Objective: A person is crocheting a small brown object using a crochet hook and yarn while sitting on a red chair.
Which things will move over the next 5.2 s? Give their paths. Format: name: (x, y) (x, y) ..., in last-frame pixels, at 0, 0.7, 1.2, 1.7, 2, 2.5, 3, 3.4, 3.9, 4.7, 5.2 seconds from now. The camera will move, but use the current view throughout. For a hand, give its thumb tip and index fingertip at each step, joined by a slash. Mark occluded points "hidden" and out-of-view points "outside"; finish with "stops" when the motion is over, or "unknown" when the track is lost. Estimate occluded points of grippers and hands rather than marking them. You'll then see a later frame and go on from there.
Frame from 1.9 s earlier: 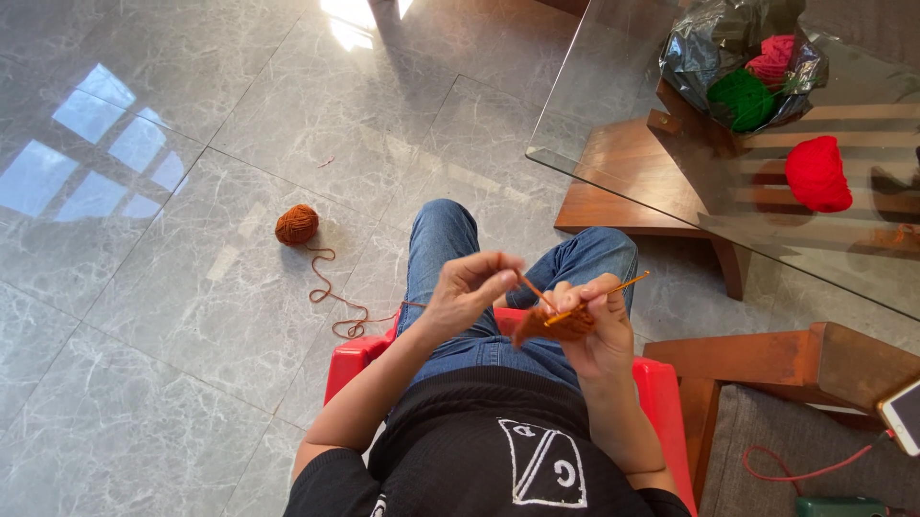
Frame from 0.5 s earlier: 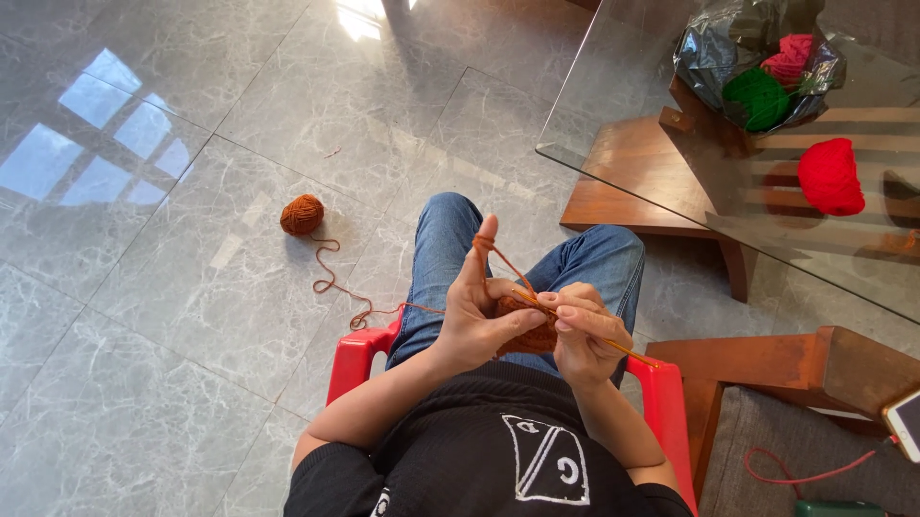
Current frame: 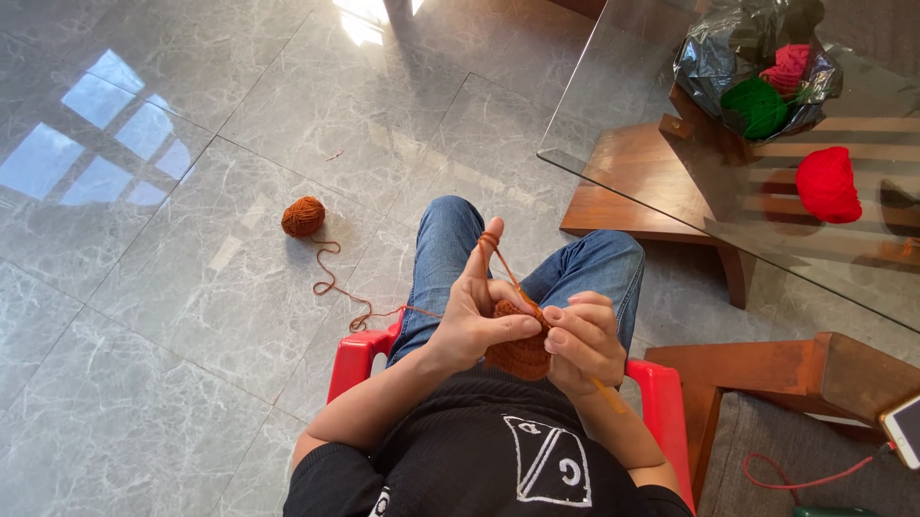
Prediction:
orange crochet hook: (578, 358) (615, 355) (615, 347) (609, 308) (592, 309) (571, 347) (611, 304) (631, 333) (618, 351) (576, 339) (607, 365)
small brown crochet piece: (519, 342) (513, 343) (500, 344) (512, 321) (534, 316) (532, 334) (543, 330) (531, 323) (528, 322) (535, 333) (532, 315)
left hand: (541, 328)/(491, 223) (532, 345)/(507, 224) (521, 360)/(547, 256) (543, 338)/(533, 259) (554, 330)/(500, 242) (542, 327)/(490, 233) (546, 338)/(523, 244) (547, 335)/(535, 255) (541, 329)/(536, 264) (551, 337)/(514, 240) (544, 321)/(511, 245)
right hand: (549, 343)/(543, 341) (596, 363)/(583, 346) (598, 355)/(586, 344) (596, 312)/(582, 314) (574, 306)/(564, 307) (551, 332)/(553, 330) (610, 309)/(595, 309) (614, 336)/(605, 328) (586, 348)/(582, 338) (556, 341)/(556, 338) (582, 358)/(580, 345)

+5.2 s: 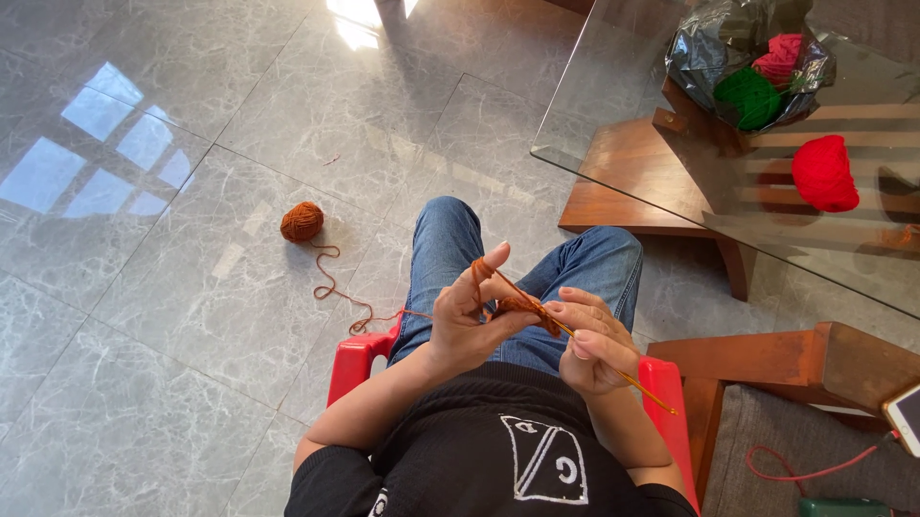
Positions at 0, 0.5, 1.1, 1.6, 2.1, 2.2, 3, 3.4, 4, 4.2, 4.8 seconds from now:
orange crochet hook: (604, 360) (600, 313) (580, 343) (569, 331) (606, 365) (606, 365) (613, 341) (587, 303) (674, 314) (650, 306) (604, 307)
small brown crochet piece: (528, 313) (539, 327) (519, 320) (525, 325) (513, 325) (508, 327) (500, 348) (515, 330) (644, 372) (616, 363) (583, 364)
left hand: (540, 319)/(505, 244) (544, 333)/(532, 271) (539, 329)/(533, 272) (535, 324)/(523, 251) (530, 334)/(528, 260) (529, 340)/(533, 267) (512, 352)/(537, 306) (536, 318)/(540, 304) (508, 318)/(472, 324) (460, 333)/(441, 357) (468, 317)/(488, 284)
right hand: (579, 354)/(577, 341) (593, 317)/(581, 315) (544, 337)/(547, 334) (558, 324)/(550, 329) (585, 358)/(583, 347) (586, 359)/(582, 350) (602, 343)/(595, 336) (582, 305)/(571, 308) (668, 315)/(656, 318) (646, 309)/(636, 313) (598, 308)/(591, 312)

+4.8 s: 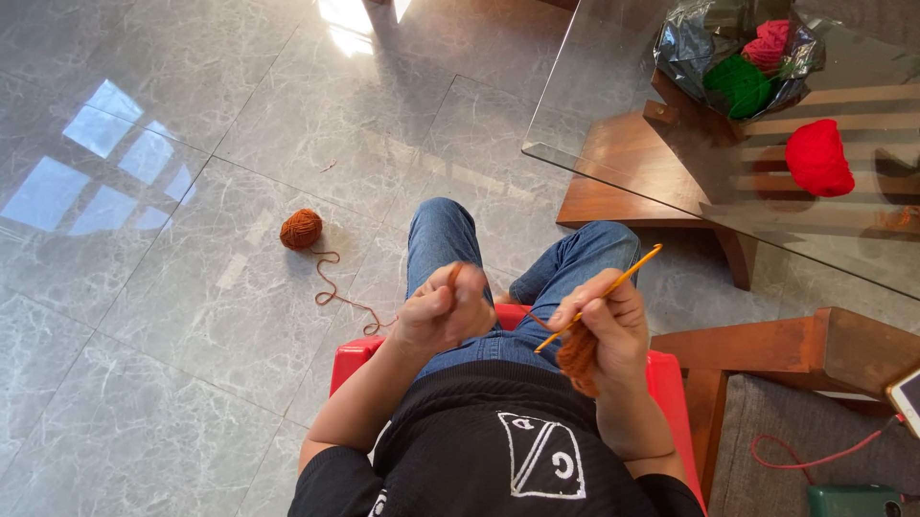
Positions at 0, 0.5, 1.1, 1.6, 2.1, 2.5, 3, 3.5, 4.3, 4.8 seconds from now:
orange crochet hook: (598, 299) (557, 355) (585, 299) (617, 317) (609, 343) (581, 361) (571, 338) (572, 354) (579, 330) (552, 349)
small brown crochet piece: (579, 356) (514, 318) (533, 322) (525, 317) (520, 315) (511, 308) (518, 328) (511, 309) (528, 318) (509, 314)
left hand: (463, 313)/(482, 280) (533, 321)/(464, 223) (529, 330)/(500, 230) (531, 328)/(520, 246) (527, 324)/(524, 261) (533, 318)/(504, 239) (532, 335)/(479, 230) (526, 317)/(469, 232) (537, 331)/(516, 252) (525, 323)/(504, 250)
right hand: (592, 300)/(586, 304) (526, 322)/(531, 325) (588, 303)/(574, 303) (604, 325)/(593, 316) (574, 349)/(569, 333) (551, 364)/(553, 347) (543, 341)/(544, 335) (551, 355)/(550, 342) (561, 329)/(556, 324) (535, 332)/(522, 340)

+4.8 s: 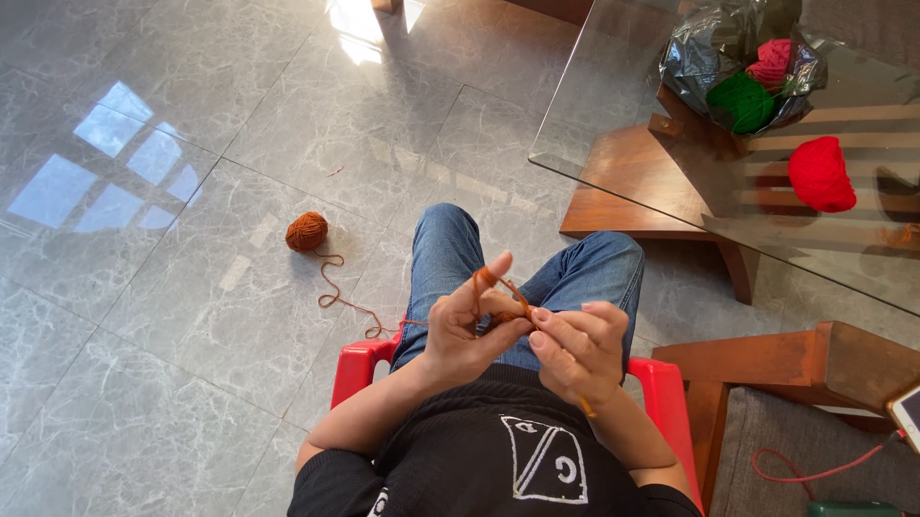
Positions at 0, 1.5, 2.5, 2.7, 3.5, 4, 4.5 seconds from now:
orange crochet hook: (556, 353) (610, 340) (586, 369) (612, 335) (607, 302) (651, 300) (610, 295)
small brown crochet piece: (515, 317) (499, 342) (496, 328) (494, 333) (548, 330) (626, 361) (573, 348)
left hand: (531, 326)/(511, 254) (516, 340)/(526, 297) (511, 327)/(519, 265) (508, 330)/(528, 279) (529, 321)/(527, 297) (455, 293)/(456, 338) (476, 328)/(496, 277)
right hand: (540, 336)/(527, 344) (593, 344)/(590, 337) (563, 363)/(568, 357) (596, 336)/(594, 331) (583, 299)/(578, 299) (658, 298)/(644, 303) (604, 297)/(595, 299)

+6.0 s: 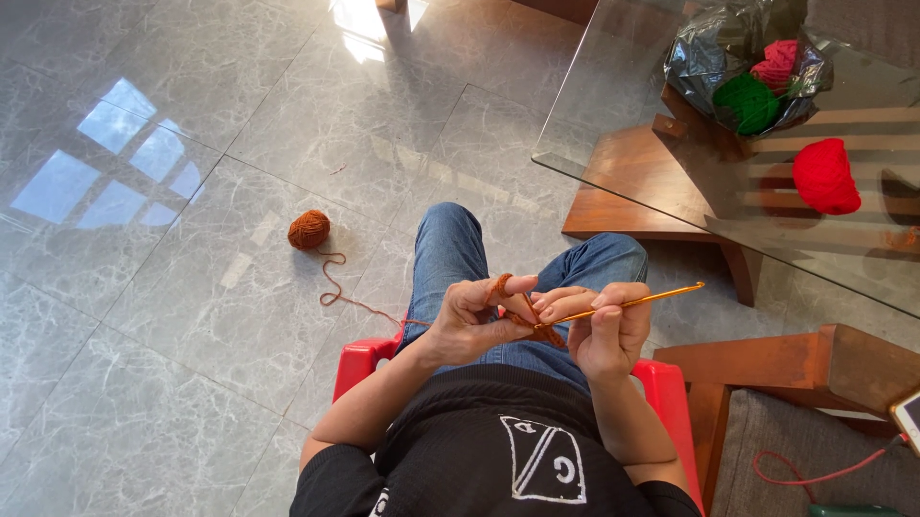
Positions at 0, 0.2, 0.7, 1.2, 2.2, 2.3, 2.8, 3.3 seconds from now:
orange crochet hook: (618, 306) (623, 319) (620, 351) (593, 331) (610, 315) (598, 309) (578, 353) (573, 341)
left hand: (534, 333)/(536, 278) (533, 333)/(537, 280) (538, 332)/(540, 279) (535, 319)/(513, 246) (530, 322)/(530, 269) (532, 324)/(530, 273) (540, 333)/(534, 275) (536, 326)/(523, 264)
right hand: (619, 311)/(602, 309) (615, 324)/(601, 318) (589, 353)/(586, 339) (561, 329)/(564, 322) (602, 316)/(596, 313) (591, 311)/(587, 310) (548, 344)/(550, 341) (558, 335)/(556, 331)

